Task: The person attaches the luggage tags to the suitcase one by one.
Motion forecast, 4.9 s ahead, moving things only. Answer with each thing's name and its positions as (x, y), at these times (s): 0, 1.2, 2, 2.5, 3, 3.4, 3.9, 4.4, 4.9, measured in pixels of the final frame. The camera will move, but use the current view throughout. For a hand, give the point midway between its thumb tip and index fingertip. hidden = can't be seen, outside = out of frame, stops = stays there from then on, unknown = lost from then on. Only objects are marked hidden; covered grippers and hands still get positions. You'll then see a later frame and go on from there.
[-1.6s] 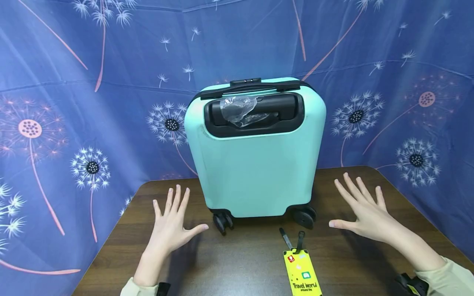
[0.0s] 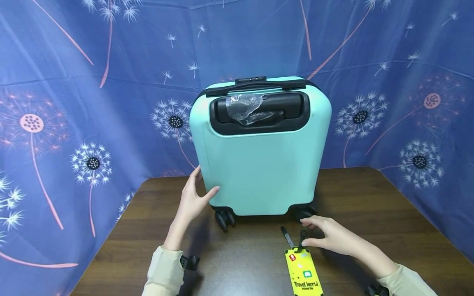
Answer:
yellow luggage tag with black strap: (304, 273) (303, 272) (305, 267) (308, 263) (316, 246) (323, 225) (329, 211) (331, 201) (329, 187)
right hand: (307, 234) (301, 254) (305, 245) (307, 242) (321, 228) (330, 207) (340, 190) (343, 179) (343, 165)

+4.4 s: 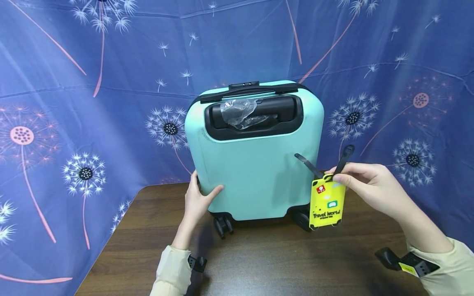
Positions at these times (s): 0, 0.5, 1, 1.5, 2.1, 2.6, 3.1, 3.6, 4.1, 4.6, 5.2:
yellow luggage tag with black strap: (327, 201) (325, 188) (316, 167) (306, 147) (289, 129) (282, 124) (279, 122) (278, 117) (278, 113) (275, 112) (272, 106)
right hand: (338, 180) (338, 166) (332, 146) (320, 119) (295, 98) (285, 93) (279, 90) (272, 89) (273, 90) (265, 83) (259, 79)

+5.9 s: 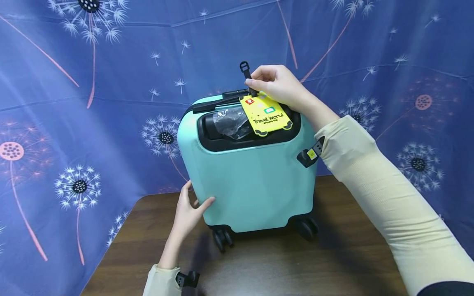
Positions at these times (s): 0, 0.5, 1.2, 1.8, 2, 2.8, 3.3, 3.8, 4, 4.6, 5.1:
left hand: (206, 187) (193, 170) (181, 141) (195, 101) (211, 90) (240, 87) (245, 93) (243, 86) (240, 81) (244, 80) (248, 84)
right hand: (252, 83) (252, 82) (250, 82) (250, 82) (250, 83) (250, 84) (251, 84) (251, 83) (252, 83) (251, 76) (253, 69)

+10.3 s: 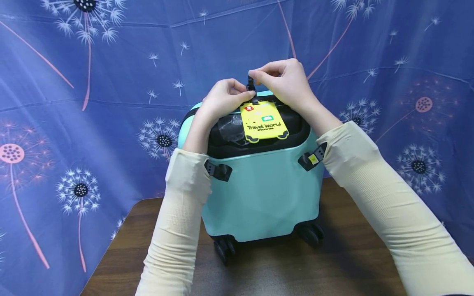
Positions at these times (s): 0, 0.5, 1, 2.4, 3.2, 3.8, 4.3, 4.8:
right hand: (256, 73) (255, 79) (255, 77) (256, 83) stops

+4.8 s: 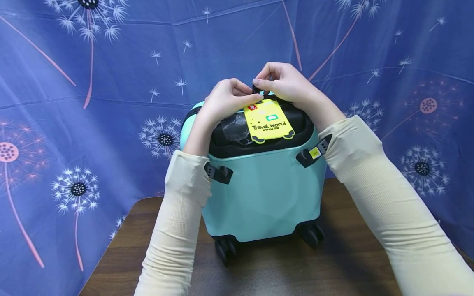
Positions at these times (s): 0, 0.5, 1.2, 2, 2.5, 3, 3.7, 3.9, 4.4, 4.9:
yellow luggage tag with black strap: (267, 120) (267, 121) (266, 120) (265, 120) (263, 120) (256, 108) (262, 120) stops
left hand: (261, 94) (261, 95) (260, 94) (258, 91) (264, 133) (250, 115) (257, 129) stops

